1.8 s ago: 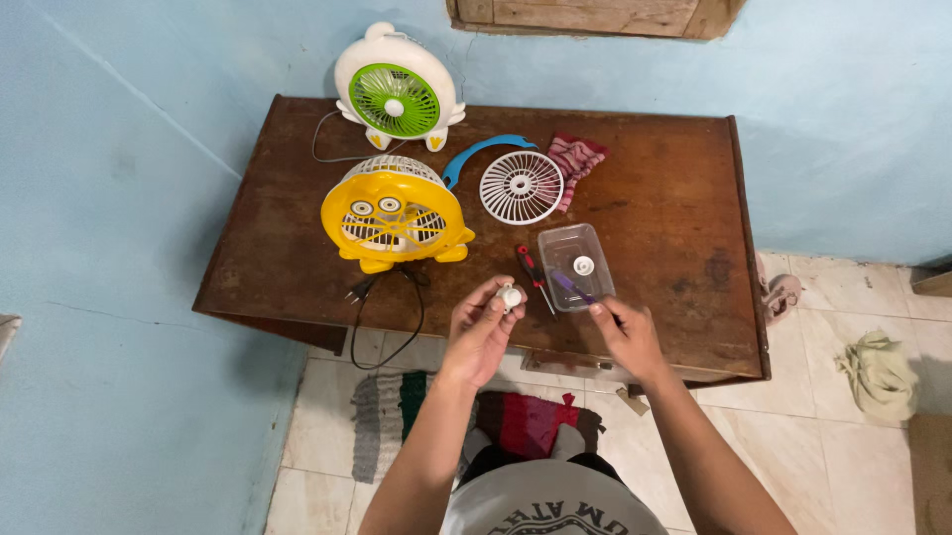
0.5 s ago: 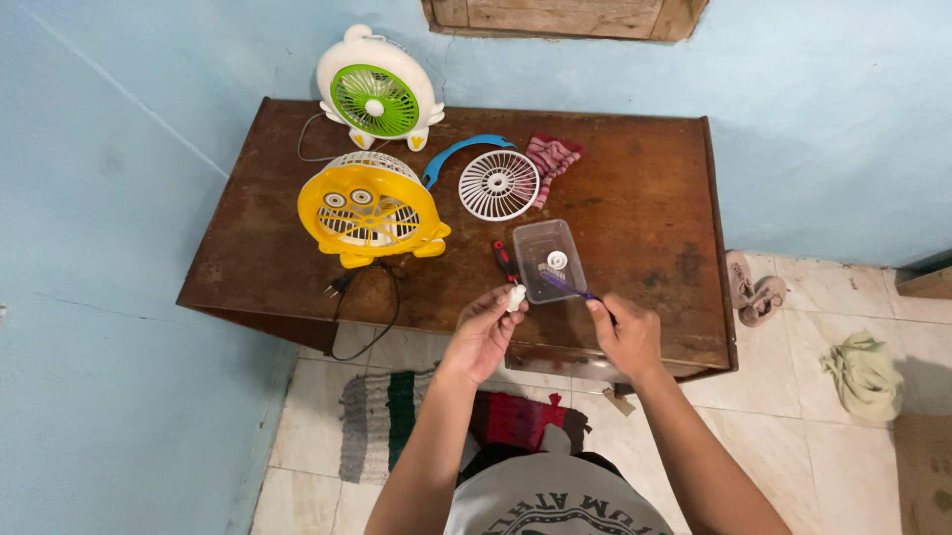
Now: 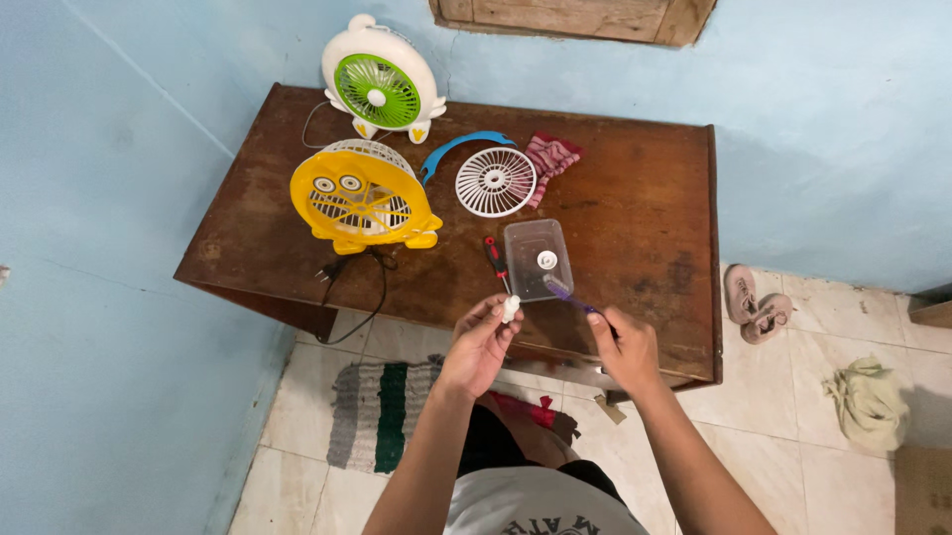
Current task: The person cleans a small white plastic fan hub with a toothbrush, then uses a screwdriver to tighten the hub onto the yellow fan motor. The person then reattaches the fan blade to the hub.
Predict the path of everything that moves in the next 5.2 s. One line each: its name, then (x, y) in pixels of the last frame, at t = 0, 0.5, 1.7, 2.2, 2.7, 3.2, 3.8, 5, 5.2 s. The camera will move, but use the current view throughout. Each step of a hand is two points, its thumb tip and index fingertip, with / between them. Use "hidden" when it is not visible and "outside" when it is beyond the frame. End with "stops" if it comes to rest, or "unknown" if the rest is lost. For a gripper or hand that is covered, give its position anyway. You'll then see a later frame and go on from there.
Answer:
small white plastic fan hub: (510, 308) (521, 312) (514, 314) (511, 301) (506, 295) (460, 310) (363, 297) (275, 270) (273, 266)
purple toothbrush: (576, 302) (557, 329) (583, 288) (563, 306) (542, 314) (506, 310) (435, 291) (330, 291) (341, 284)
left hand: (497, 308)/(507, 301) (507, 313)/(519, 305) (502, 312)/(516, 306) (504, 305)/(508, 293) (509, 306)/(497, 288) (464, 320)/(449, 312) (370, 306)/(354, 298) (263, 275)/(284, 254) (261, 269)/(278, 255)
right hand: (591, 313)/(605, 328) (576, 337)/(585, 343) (601, 302)/(611, 316) (578, 319)/(585, 329) (557, 324)/(567, 333) (523, 322)/(530, 327) (448, 301)/(459, 312) (337, 302)/(355, 310) (348, 293)/(366, 306)

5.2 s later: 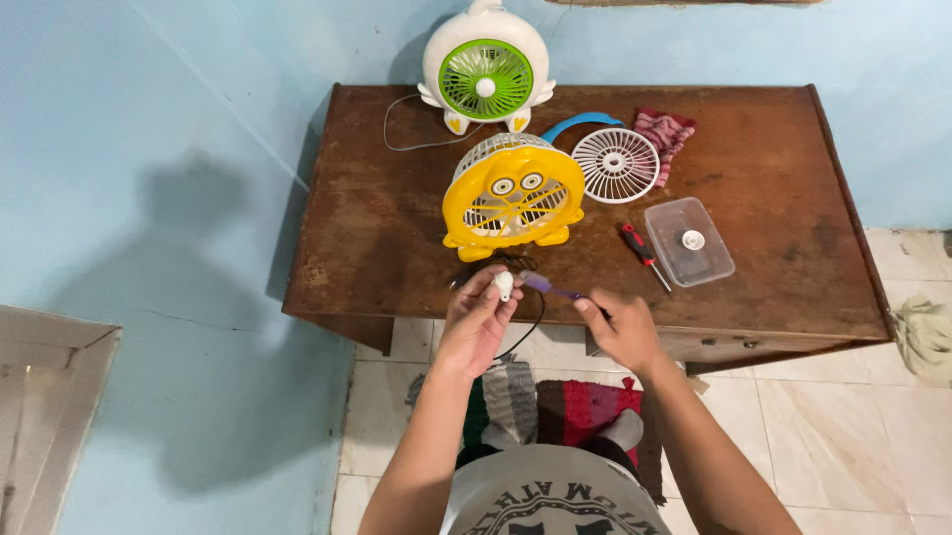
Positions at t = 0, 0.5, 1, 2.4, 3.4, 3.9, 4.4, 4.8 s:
small white plastic fan hub: (503, 284) (506, 287) (587, 280) (645, 268) (644, 271) (631, 292) (617, 268) (626, 269)
purple toothbrush: (562, 293) (566, 300) (628, 286) (674, 288) (702, 279) (687, 295) (655, 301) (679, 274)
left hand: (495, 289)/(502, 271) (517, 296)/(509, 282) (586, 283)/(584, 275) (634, 271)/(638, 260) (644, 281)/(638, 264) (629, 289)/(625, 285) (617, 267)/(614, 255) (614, 264)/(618, 263)
right hand: (580, 302)/(593, 313) (582, 319)/(589, 341) (646, 305)/(647, 329) (691, 298)/(694, 313) (722, 291)/(716, 314) (713, 302)/(718, 298) (681, 314)/(693, 344) (705, 287)/(707, 306)

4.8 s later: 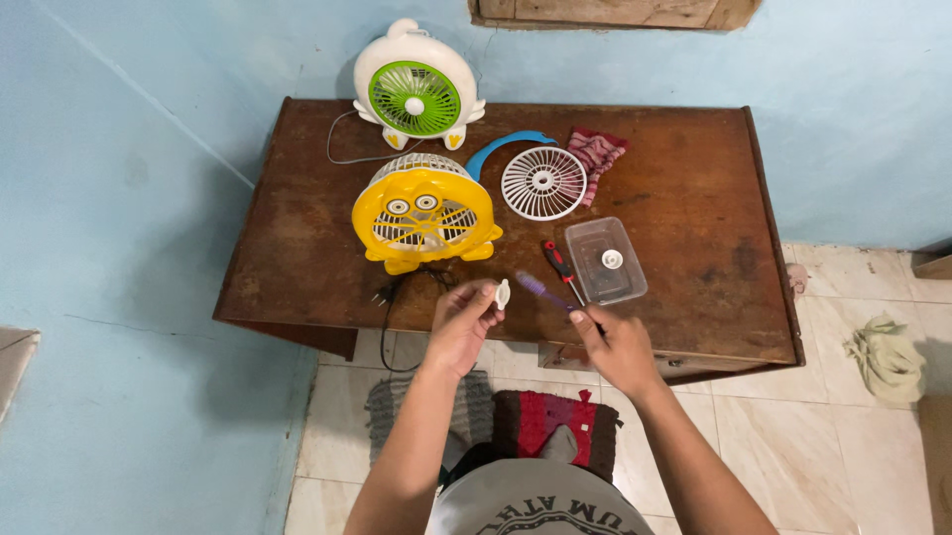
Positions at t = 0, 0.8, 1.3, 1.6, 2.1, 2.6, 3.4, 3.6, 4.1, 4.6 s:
small white plastic fan hub: (501, 294) (511, 295) (529, 300) (523, 287) (547, 296) (563, 320) (539, 296) (505, 272) (488, 257) (496, 265)
purple toothbrush: (556, 300) (548, 316) (551, 297) (553, 318) (573, 320) (589, 322) (559, 312) (556, 293) (522, 294) (522, 279)
left hand: (488, 289)/(496, 288) (500, 298)/(500, 292) (525, 304)/(527, 294) (520, 298)/(518, 296) (538, 299)/(548, 299) (555, 316)/(569, 325) (531, 287)/(538, 296) (493, 265)/(505, 270) (475, 249)/(481, 247) (488, 262)/(487, 257)
right hand: (575, 315)/(584, 333) (565, 329)/(568, 344) (572, 320)/(563, 331) (577, 333)/(576, 344) (609, 333)/(615, 341) (629, 342)/(628, 358) (586, 318)/(590, 329) (575, 302)/(574, 300) (528, 293)/(527, 284) (516, 274)/(515, 263)

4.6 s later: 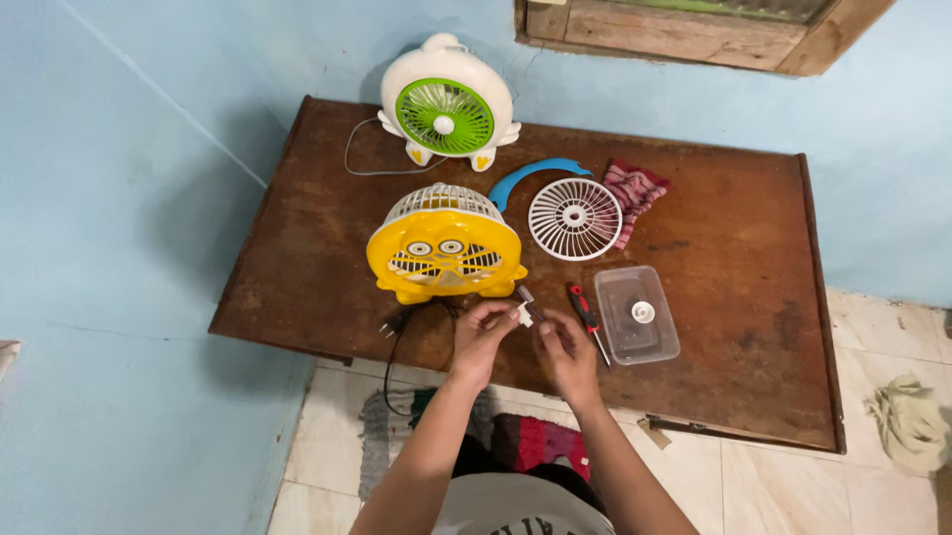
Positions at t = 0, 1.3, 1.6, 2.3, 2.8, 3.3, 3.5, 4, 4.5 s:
small white plastic fan hub: (522, 314) (449, 279) stops
purple toothbrush: (541, 314) (558, 341) stops
red and black screwdriver: (588, 321) (588, 321) (588, 321) (588, 321) (588, 321) (588, 321) (588, 321) (590, 327) (569, 313)
left hand: (516, 315)/(515, 308) (380, 252)/(386, 243) (397, 238)/(402, 225) (393, 245)/(397, 231) (440, 295)/(449, 293) (586, 322)/(594, 319) (594, 325)/(605, 320) (592, 329)/(594, 325) (558, 314)/(573, 305)
right hand: (545, 329)/(544, 315) (445, 284)/(451, 282) (444, 281)/(448, 283) (441, 280)/(450, 278) (504, 304)/(501, 303) (654, 350)/(657, 343) (656, 356)/(655, 347) (634, 333)/(637, 338) (624, 349)/(621, 341)

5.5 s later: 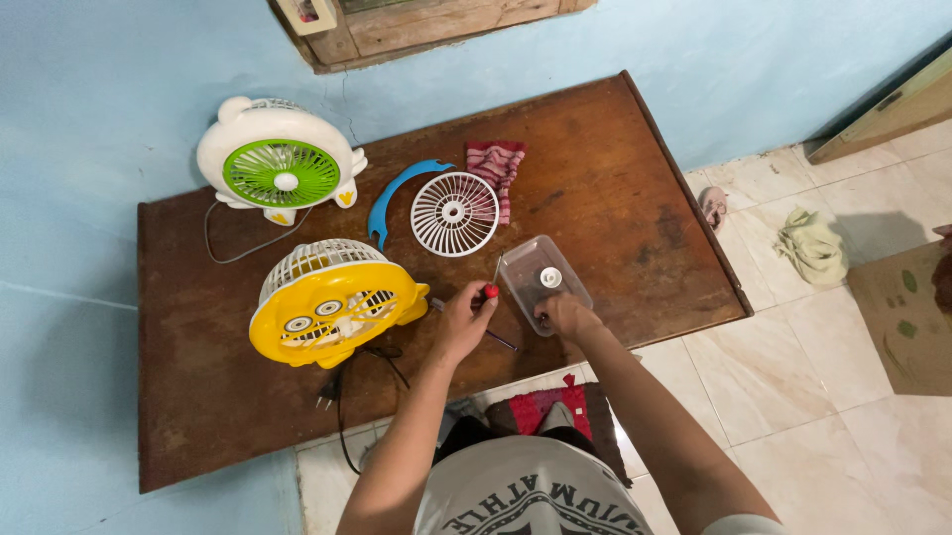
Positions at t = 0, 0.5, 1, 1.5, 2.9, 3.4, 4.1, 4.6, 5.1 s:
red and black screwdriver: (486, 294) (490, 291) (497, 301) (510, 306) (451, 348) (405, 372) (333, 379) (365, 376) (410, 386)
left hand: (495, 299)/(489, 285) (490, 300)/(501, 283) (501, 305)/(504, 286) (510, 318)/(516, 298) (449, 360)/(444, 343) (407, 385)/(400, 369) (328, 390)/(326, 386) (365, 388)/(361, 376) (387, 412)/(390, 394)
right hand: (541, 317)/(535, 309) (537, 326)/(537, 324) (552, 292)/(552, 284) (565, 285)/(559, 274) (486, 329)/(478, 310) (450, 315)/(424, 320) (345, 385)/(330, 373) (400, 367)/(395, 360) (441, 353)/(442, 349)

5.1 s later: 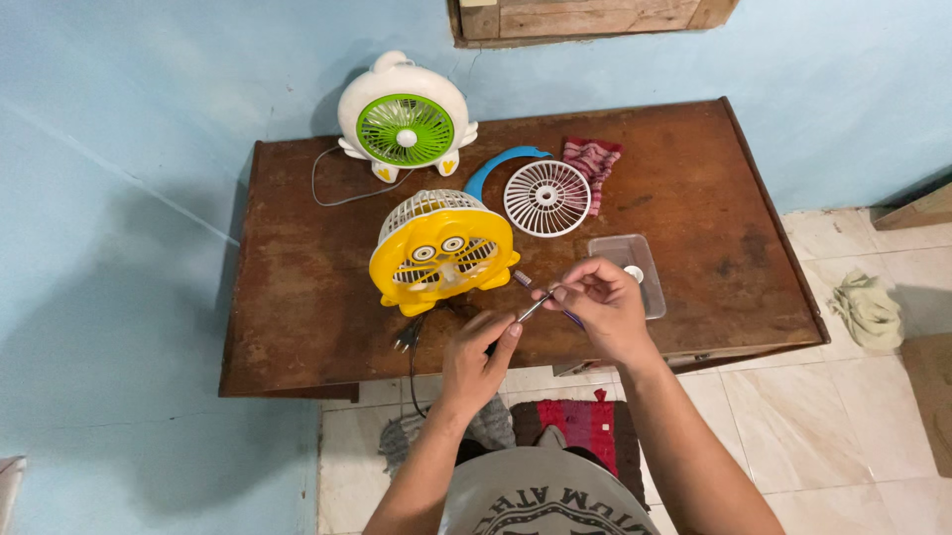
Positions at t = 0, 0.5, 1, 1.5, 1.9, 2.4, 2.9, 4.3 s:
red and black screwdriver: (516, 321) (520, 323) (523, 325) (517, 328) (479, 317) (481, 311) (472, 313) (469, 309)
left hand: (518, 326)/(515, 315) (520, 329)/(521, 313) (525, 331)/(520, 318) (517, 334)/(513, 322) (485, 320)/(489, 311) (441, 293)/(451, 289) (437, 276)/(444, 277) (442, 271)/(445, 273)
right hand: (566, 287)/(567, 283) (565, 299)/(572, 290) (567, 307)/(562, 295) (540, 317)/(530, 291) (497, 352)/(498, 316) (483, 339)/(487, 314) (479, 334)/(481, 317) (465, 307)/(472, 309)

